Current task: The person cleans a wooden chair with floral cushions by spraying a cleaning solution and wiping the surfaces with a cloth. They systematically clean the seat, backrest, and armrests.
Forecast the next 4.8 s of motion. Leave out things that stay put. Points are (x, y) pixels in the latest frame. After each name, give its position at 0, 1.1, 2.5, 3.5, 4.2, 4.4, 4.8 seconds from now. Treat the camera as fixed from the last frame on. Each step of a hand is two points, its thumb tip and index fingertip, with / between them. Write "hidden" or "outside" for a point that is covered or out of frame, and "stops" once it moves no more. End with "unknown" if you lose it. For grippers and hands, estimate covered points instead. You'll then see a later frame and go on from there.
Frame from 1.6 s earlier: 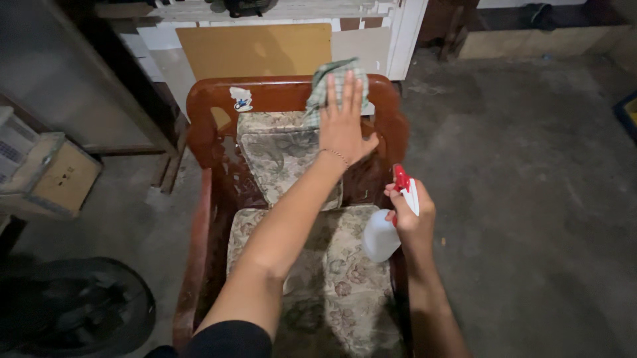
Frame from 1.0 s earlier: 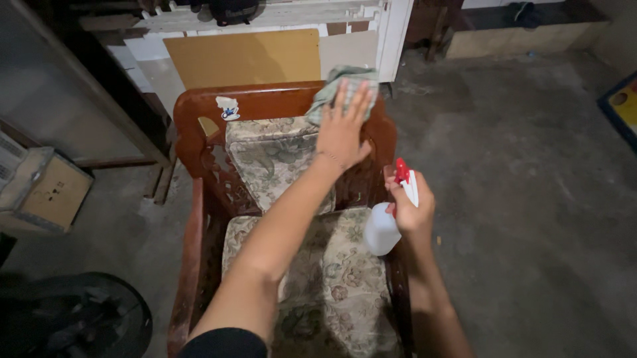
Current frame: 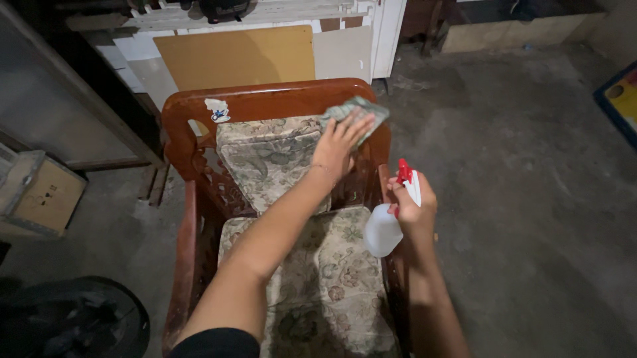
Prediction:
green checked cloth: (355, 118) (355, 131) (341, 92) (322, 87) (349, 132) (338, 118) (323, 83)
white spray bottle with red nozzle: (390, 215) (389, 219) (393, 220) (388, 224) (389, 229) stops
left hand: (353, 158)/(373, 119) (352, 159)/(372, 131) (366, 126)/(361, 87) (346, 104)/(345, 67) (341, 158)/(362, 133) (332, 147)/(341, 116) (326, 107)/(326, 72)
right hand: (398, 181)/(396, 174) (396, 187)/(394, 178) (398, 187)/(396, 181) (396, 192)/(393, 188) (394, 197)/(391, 191) stops

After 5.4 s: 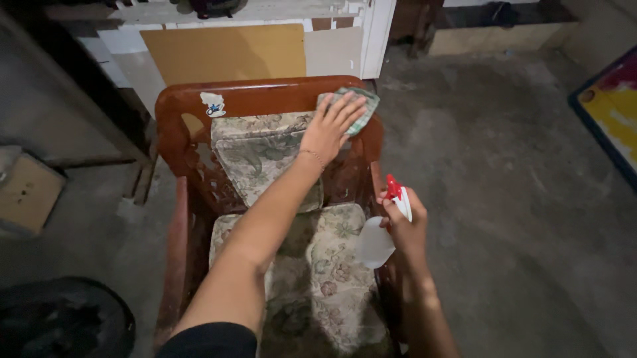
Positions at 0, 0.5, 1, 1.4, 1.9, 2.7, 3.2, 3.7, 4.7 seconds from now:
green checked cloth: (349, 108) (297, 84) (298, 106) (236, 106) (194, 103) (185, 104) (172, 121) (209, 114) (183, 130)
white spray bottle with red nozzle: (383, 228) (371, 227) (361, 228) (344, 231) (330, 239) (246, 206) (244, 200) (261, 202) (263, 210)
left hand: (348, 135)/(365, 102) (315, 112)/(308, 75) (315, 137)/(309, 98) (269, 138)/(250, 97) (221, 120)/(196, 90) (216, 129)/(193, 94) (193, 138)/(173, 111) (225, 148)/(227, 117) (211, 156)/(203, 126)
right hand: (386, 197)/(385, 192) (377, 196)/(375, 187) (366, 198)/(364, 188) (348, 200)/(345, 193) (332, 208)/(331, 196) (235, 171)/(237, 164) (236, 162)/(235, 156) (254, 169)/(255, 159) (257, 176)/(258, 166)

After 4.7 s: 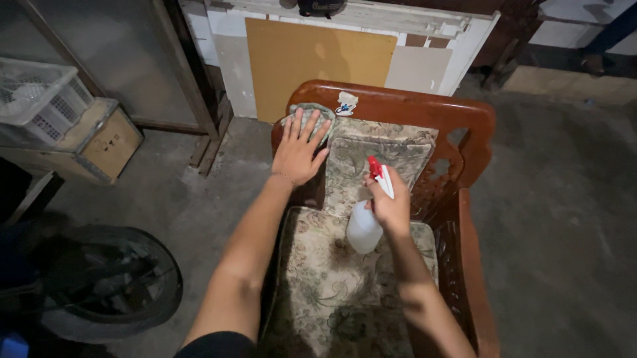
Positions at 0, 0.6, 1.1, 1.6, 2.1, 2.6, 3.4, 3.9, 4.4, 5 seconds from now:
green checked cloth: (309, 120) (319, 109) (319, 135) (324, 132) (348, 97) (354, 101) (330, 94) (299, 102) (329, 98) (292, 131)
left hand: (326, 150)/(328, 120) (336, 142)/(334, 104) (336, 153)/(327, 126) (330, 138)/(325, 121) (345, 113)/(352, 96) (342, 128)/(365, 112) (323, 116)/(339, 87) (310, 125)/(311, 94) (321, 126)/(345, 104) (307, 150)/(295, 123)
right hand: (370, 178)/(371, 169) (373, 183)/(372, 172) (376, 187)/(376, 176) (376, 190)/(375, 179) (379, 193)/(378, 181) (379, 191)/(376, 181) (381, 186)/(380, 174) (370, 183)/(370, 171) (369, 183)/(368, 171) (371, 190)/(370, 172)

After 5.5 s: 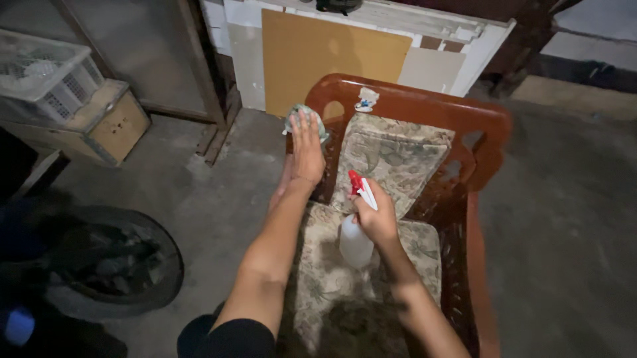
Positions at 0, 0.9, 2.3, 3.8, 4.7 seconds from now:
green checked cloth: (306, 122) (309, 111) (493, 162) (501, 159) (411, 97)
white spray bottle with red nozzle: (357, 225) (364, 216) (514, 265) (498, 276) (459, 258)
left hand: (313, 155)/(310, 118) (329, 139)/(315, 104) (467, 180)/(494, 168) (458, 181)/(495, 173) (393, 108)/(404, 76)
right hand: (355, 197)/(351, 185) (370, 192)/(367, 183) (535, 243)/(532, 232) (515, 247)/(513, 241) (476, 228)/(475, 217)

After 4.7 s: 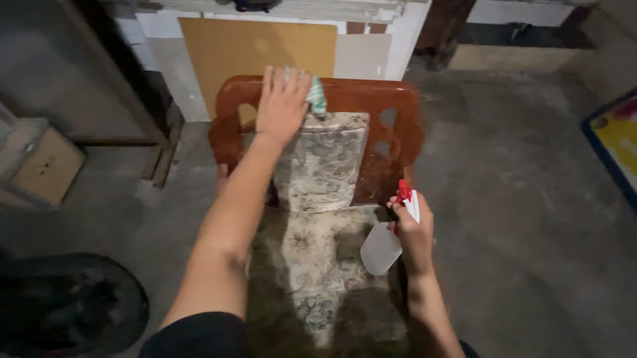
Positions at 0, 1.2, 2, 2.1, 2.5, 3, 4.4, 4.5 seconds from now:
green checked cloth: (302, 92) (229, 109) (251, 193) (251, 202) (255, 215) (270, 201) (343, 205) (366, 191)
white spray bottle with red nozzle: (388, 234) (291, 236) (299, 243) (298, 242) (301, 248) (278, 243) (306, 255) (301, 247)
left hand: (306, 103)/(307, 71) (250, 134)/(256, 106) (252, 160)/(262, 134) (252, 171)/(257, 146) (266, 223)/(265, 209) (271, 211)/(272, 195) (311, 235)/(300, 215) (311, 224)/(298, 208)
right hand: (397, 203)/(396, 192) (288, 207)/(286, 197) (296, 219)/(295, 207) (296, 216)/(292, 204) (298, 223)/(299, 215) (284, 229)/(295, 198) (344, 205)/(367, 189) (364, 185)/(375, 176)

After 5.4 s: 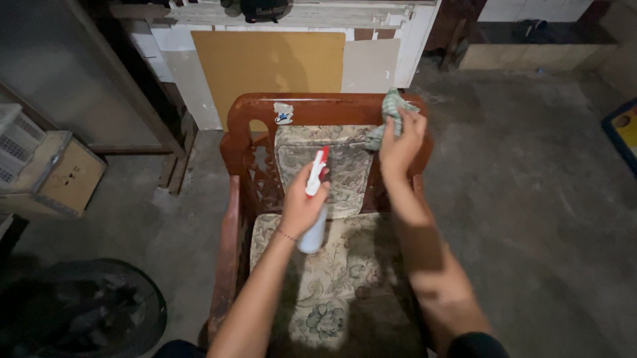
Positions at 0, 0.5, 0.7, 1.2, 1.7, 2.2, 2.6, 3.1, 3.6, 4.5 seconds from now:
green checked cloth: (392, 116) (363, 119) (389, 107) (359, 119) (370, 105) (385, 153) (381, 174) (389, 129) (359, 101) (334, 121)
white spray bottle with red nozzle: (314, 207) (299, 208) (302, 204) (300, 202) (301, 204) (299, 208) (296, 213) (307, 210) (304, 207) (277, 196)
left hand: (327, 185)/(322, 163) (311, 187)/(305, 167) (315, 182)/(307, 161) (311, 178)/(306, 161) (313, 181)/(307, 165) (312, 185)/(305, 166) (307, 191)/(300, 172) (317, 188)/(312, 171) (313, 185)/(308, 165) (287, 167)/(280, 149)
right hand: (390, 121)/(399, 110) (369, 147)/(360, 120) (384, 131)/(383, 104) (368, 145)/(358, 122) (374, 136)/(362, 108) (375, 174)/(375, 151) (374, 199)/(373, 174) (386, 155)/(379, 133) (366, 116)/(362, 98) (343, 137)/(343, 120)

